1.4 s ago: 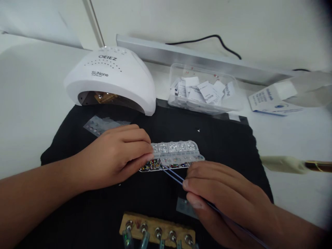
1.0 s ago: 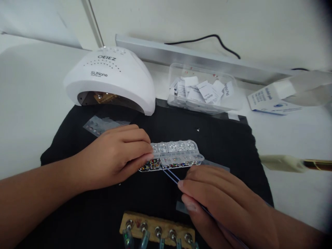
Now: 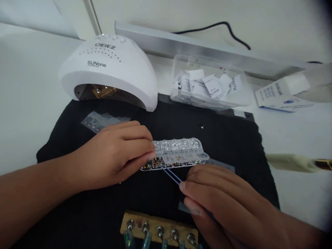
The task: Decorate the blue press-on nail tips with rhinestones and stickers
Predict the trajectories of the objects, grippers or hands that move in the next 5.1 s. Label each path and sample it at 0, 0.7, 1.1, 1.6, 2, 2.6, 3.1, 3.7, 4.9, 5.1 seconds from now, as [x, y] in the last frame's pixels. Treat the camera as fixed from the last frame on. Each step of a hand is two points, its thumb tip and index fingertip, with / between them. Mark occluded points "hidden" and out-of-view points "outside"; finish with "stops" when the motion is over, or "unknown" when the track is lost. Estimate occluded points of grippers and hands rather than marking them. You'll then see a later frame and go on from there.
blue tweezers: [209, 214] [179, 189] [178, 186] [214, 207] [215, 208] [213, 210] [214, 210] [208, 201] [220, 216] [220, 215]
left hand: [152, 154]/[154, 155] [152, 154]/[154, 156] [152, 154]/[154, 156] [152, 154]/[154, 156] [153, 154]/[154, 155] [153, 155]/[155, 155] [151, 154]/[153, 155] [152, 156]/[154, 155] [160, 188]/[164, 185] [159, 186]/[162, 186]
right hand: [196, 195]/[184, 198] [195, 197]/[178, 199] [197, 199]/[181, 200] [196, 191]/[185, 189] [198, 197]/[187, 195] [195, 197]/[185, 194] [198, 201]/[186, 197] [219, 212]/[211, 215] [259, 245]/[225, 239] [255, 241]/[227, 240]

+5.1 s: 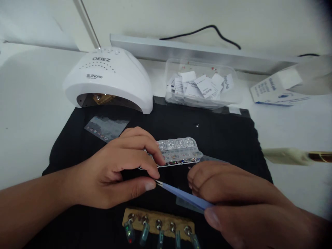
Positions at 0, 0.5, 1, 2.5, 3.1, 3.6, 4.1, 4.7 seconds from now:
blue tweezers: [204, 204] [217, 204] hidden hidden hidden hidden hidden hidden
left hand: [154, 181]/[157, 181] [155, 173]/[155, 176] [147, 166]/[148, 168] unknown
right hand: [231, 223]/[210, 224] [241, 220]/[222, 224] unknown

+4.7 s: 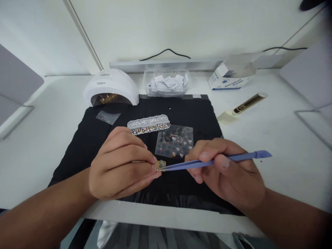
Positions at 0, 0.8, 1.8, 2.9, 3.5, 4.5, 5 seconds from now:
blue tweezers: [213, 163] hidden [227, 176] [230, 180] [232, 180] [230, 182] [225, 181]
tiny rhinestone: [159, 169] [175, 183] [169, 168] hidden hidden hidden hidden
left hand: [160, 169]/[154, 172] [152, 171]/[154, 165] [165, 170]/[162, 164] [164, 168]/[166, 163] stops
right hand: [218, 156]/[203, 160] [269, 206]/[242, 197] [210, 176]/[198, 177] [209, 180]/[197, 180] [213, 182]/[200, 181] [210, 183]/[198, 182] unknown

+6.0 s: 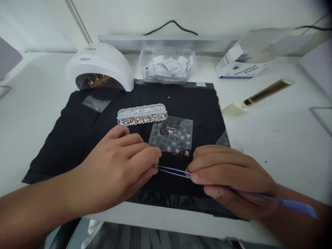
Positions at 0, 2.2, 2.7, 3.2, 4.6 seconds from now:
blue tweezers: [231, 188] hidden [210, 222] [247, 198] [219, 165]
tiny rhinestone: hidden [158, 188] [159, 188] hidden [163, 177]
left hand: [156, 164]/[158, 158] [153, 182]/[157, 189] [154, 183]/[156, 192] [152, 173]/[154, 182] [146, 173]/[157, 177]

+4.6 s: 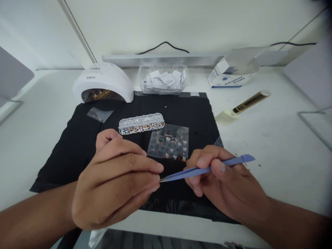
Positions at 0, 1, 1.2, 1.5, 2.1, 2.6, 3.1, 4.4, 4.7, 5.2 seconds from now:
blue tweezers: [206, 169] [218, 196] [219, 194] [220, 196] [218, 195] [217, 194] [221, 193] [219, 194] stops
tiny rhinestone: [160, 181] [156, 175] [157, 172] [157, 173] hidden hidden hidden hidden hidden hidden
left hand: [145, 178]/[155, 182] [139, 174]/[150, 178] [148, 172]/[151, 170] [155, 173]/[154, 170] [152, 171]/[157, 171] [150, 171]/[153, 172] [151, 170]/[154, 171] stops
right hand: [215, 162]/[203, 168] [200, 200]/[187, 197] [201, 196]/[188, 194] [199, 197]/[189, 196] [201, 197]/[187, 192] [200, 196]/[186, 191] [210, 199]/[194, 193] [203, 197]/[188, 191] [203, 199]/[188, 193] [201, 195]/[185, 188]

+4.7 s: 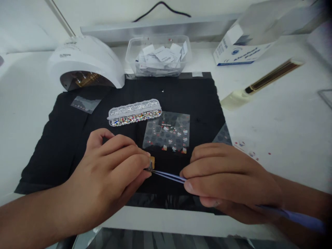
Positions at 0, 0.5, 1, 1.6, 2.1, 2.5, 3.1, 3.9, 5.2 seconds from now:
blue tweezers: [229, 196] [227, 195] [222, 187] [224, 183] [241, 177] [246, 178] [256, 185] hidden [154, 133]
left hand: [147, 167]/[148, 166] [147, 167]/[149, 165] [147, 168]/[149, 164] [147, 169]/[148, 164] [147, 169]/[147, 165] [147, 173]/[147, 164] [112, 152]/[112, 126] [84, 94]/[93, 97] [116, 113]/[119, 112]
right hand: [209, 204]/[189, 193] [206, 200]/[186, 188] [206, 194]/[188, 187] [207, 188]/[189, 185] [227, 180]/[203, 176] [228, 179]/[200, 172] [229, 178]/[214, 171] unknown

